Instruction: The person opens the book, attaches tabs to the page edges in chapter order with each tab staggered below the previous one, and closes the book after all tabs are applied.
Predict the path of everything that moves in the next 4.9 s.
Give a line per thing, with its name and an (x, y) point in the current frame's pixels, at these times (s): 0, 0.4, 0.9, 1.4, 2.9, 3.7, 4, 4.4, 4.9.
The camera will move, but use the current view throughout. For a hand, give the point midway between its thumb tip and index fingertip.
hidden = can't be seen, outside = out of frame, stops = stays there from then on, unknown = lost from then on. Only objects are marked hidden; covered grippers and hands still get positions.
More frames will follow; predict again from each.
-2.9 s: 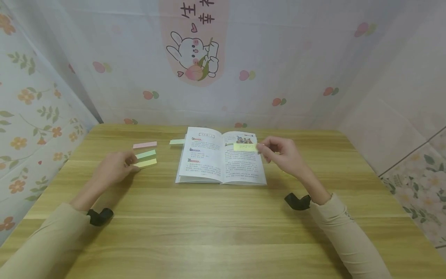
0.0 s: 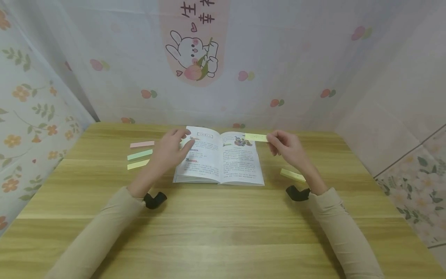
single yellow sticky tab: (256, 137) (257, 137) (259, 138) (260, 141) (263, 150) (262, 152) stops
left hand: (193, 138) (205, 140) (217, 144) (226, 148) (247, 148) (252, 150) (252, 151) (252, 152) (254, 158)
right hand: (271, 141) (271, 141) (273, 142) (273, 144) (275, 151) (274, 154) stops

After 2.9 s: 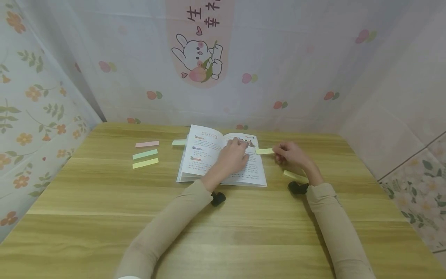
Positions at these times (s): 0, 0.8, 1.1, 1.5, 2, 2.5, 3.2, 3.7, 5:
left hand: (250, 149) (255, 151) (254, 152) (254, 154) (257, 159) (256, 162) (257, 162) (257, 161) (253, 159)
right hand: (277, 153) (277, 155) (277, 156) (276, 157) (276, 158) (280, 156) (265, 151) (261, 156) (264, 154)

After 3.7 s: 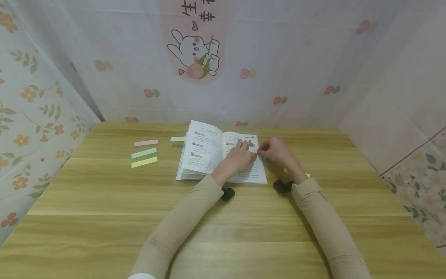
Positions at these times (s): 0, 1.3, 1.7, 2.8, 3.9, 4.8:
single yellow sticky tab: hidden (263, 153) (263, 153) (263, 153) (263, 153) (267, 145)
left hand: (257, 158) (253, 156) (245, 153) (226, 157) (210, 168) (205, 170)
right hand: (261, 153) (264, 150) (265, 147) (259, 159) (257, 172) (258, 167)

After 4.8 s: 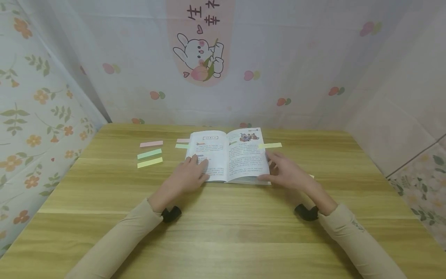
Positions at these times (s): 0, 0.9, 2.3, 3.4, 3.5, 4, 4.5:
single yellow sticky tab: (270, 146) (266, 130) hidden (201, 120) (199, 122) (190, 133) (184, 144)
left hand: (209, 171) (209, 172) (215, 155) (208, 143) (206, 143) (200, 156) (196, 160)
right hand: (262, 167) (261, 153) (233, 151) (223, 160) stops

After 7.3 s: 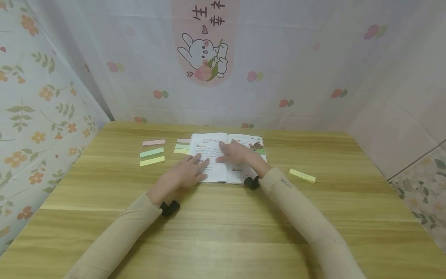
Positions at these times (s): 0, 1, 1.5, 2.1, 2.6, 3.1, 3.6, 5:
right hand: (220, 150) (222, 143) (223, 147) (221, 152) (222, 155) (223, 161) (224, 166) (223, 171)

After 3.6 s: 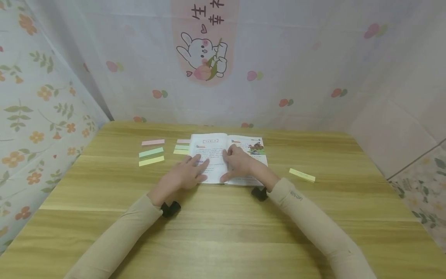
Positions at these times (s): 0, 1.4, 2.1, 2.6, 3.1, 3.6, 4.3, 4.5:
right hand: (223, 166) (223, 171) (225, 166) (234, 160) (240, 160) (255, 158) (270, 157) (277, 159)

